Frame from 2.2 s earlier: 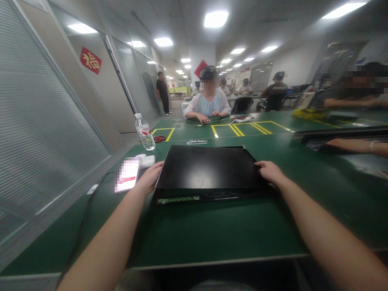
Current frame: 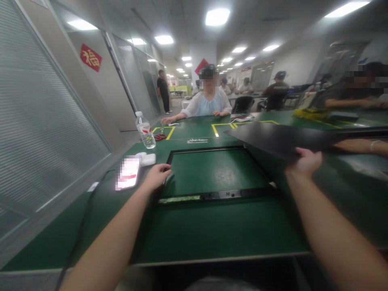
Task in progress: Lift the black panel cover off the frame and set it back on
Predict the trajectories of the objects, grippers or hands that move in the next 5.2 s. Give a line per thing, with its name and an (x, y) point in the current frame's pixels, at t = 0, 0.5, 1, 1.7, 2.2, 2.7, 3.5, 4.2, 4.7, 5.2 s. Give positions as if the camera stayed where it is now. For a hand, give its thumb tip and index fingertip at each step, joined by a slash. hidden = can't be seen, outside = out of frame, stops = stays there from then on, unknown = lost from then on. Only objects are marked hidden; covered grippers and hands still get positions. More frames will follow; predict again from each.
black panel cover: (285, 140) (291, 148) (288, 150) (287, 150) (260, 146) (233, 143) (200, 157) (209, 161) (210, 163) (212, 165)
left hand: (171, 172)/(172, 169) (172, 172)/(172, 170) (173, 172)/(172, 170) (173, 173)/(172, 170) (172, 172)/(172, 169) (158, 155)/(168, 157) (151, 163)/(153, 155) (168, 171)/(169, 157) (172, 173)/(173, 160) (173, 175)/(173, 164)
right hand: (296, 150)/(310, 148) (299, 154)/(317, 151) (290, 160)/(306, 159) (289, 165)/(304, 163) unknown

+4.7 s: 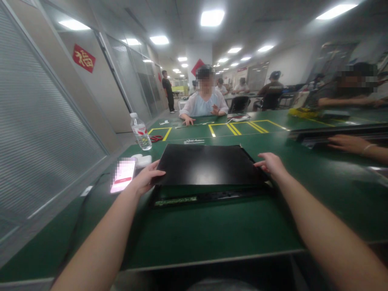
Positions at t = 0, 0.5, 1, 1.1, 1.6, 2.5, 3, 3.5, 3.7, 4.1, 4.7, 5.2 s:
left hand: (167, 174)/(169, 161) (169, 177)/(169, 165) (170, 174)/(169, 167) (170, 175)/(169, 168) (172, 174)/(169, 167) (171, 175)/(168, 168) (169, 175)/(166, 168) (169, 173)/(166, 167) (169, 173)/(166, 167) (167, 169)/(165, 164) (169, 173)/(166, 168) (170, 176)/(167, 171)
right hand: (259, 156)/(257, 154) (256, 157)/(256, 158) (256, 157)/(255, 159) (256, 158)/(255, 159) (256, 158)/(255, 159) (257, 161)/(255, 162) stops

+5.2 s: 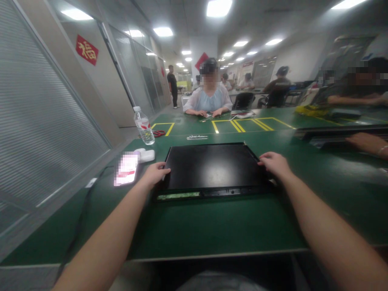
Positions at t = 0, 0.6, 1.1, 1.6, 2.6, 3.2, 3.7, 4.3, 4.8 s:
left hand: (173, 171)/(170, 166) (171, 173)/(170, 171) (170, 173)/(169, 170) (170, 172)/(169, 168) (169, 192)/(169, 188) (166, 191)/(165, 192) (164, 191)/(166, 193) (169, 183)/(165, 185) (163, 172)/(161, 178)

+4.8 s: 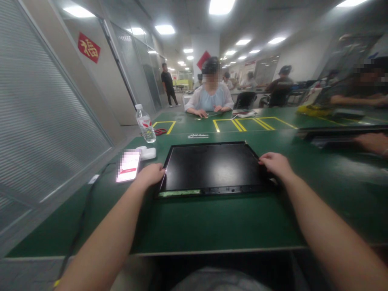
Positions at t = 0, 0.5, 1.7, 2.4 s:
left hand: (165, 170)/(162, 176) (163, 164)/(160, 165) (174, 157)/(172, 155) (174, 157)/(171, 153)

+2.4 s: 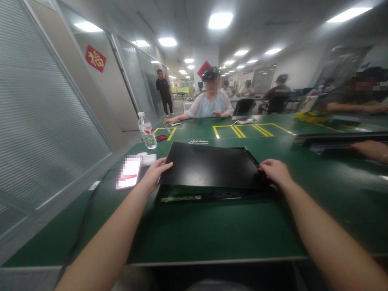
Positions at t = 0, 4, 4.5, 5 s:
black panel cover: (210, 164) hidden (239, 149) (217, 158)
left hand: (174, 164)/(172, 160) (173, 173)/(174, 171) (171, 162)/(170, 161) (168, 164)/(172, 158)

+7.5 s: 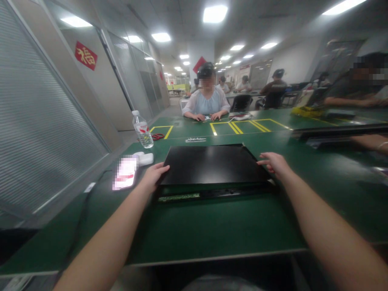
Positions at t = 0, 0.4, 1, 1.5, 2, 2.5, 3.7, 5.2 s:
left hand: (171, 168)/(171, 164) (171, 168)/(170, 164) (173, 169)/(171, 164) (169, 166)/(169, 162) (170, 170)/(168, 166) (169, 173)/(170, 172) (170, 175)/(170, 169) (166, 163)/(165, 160)
right hand: (260, 155)/(259, 156) (257, 158)/(257, 160) (256, 162)/(256, 164) (258, 163)/(256, 164) (260, 162)/(257, 161) (260, 158)/(257, 159) (260, 161)/(257, 162) (261, 168)/(261, 168)

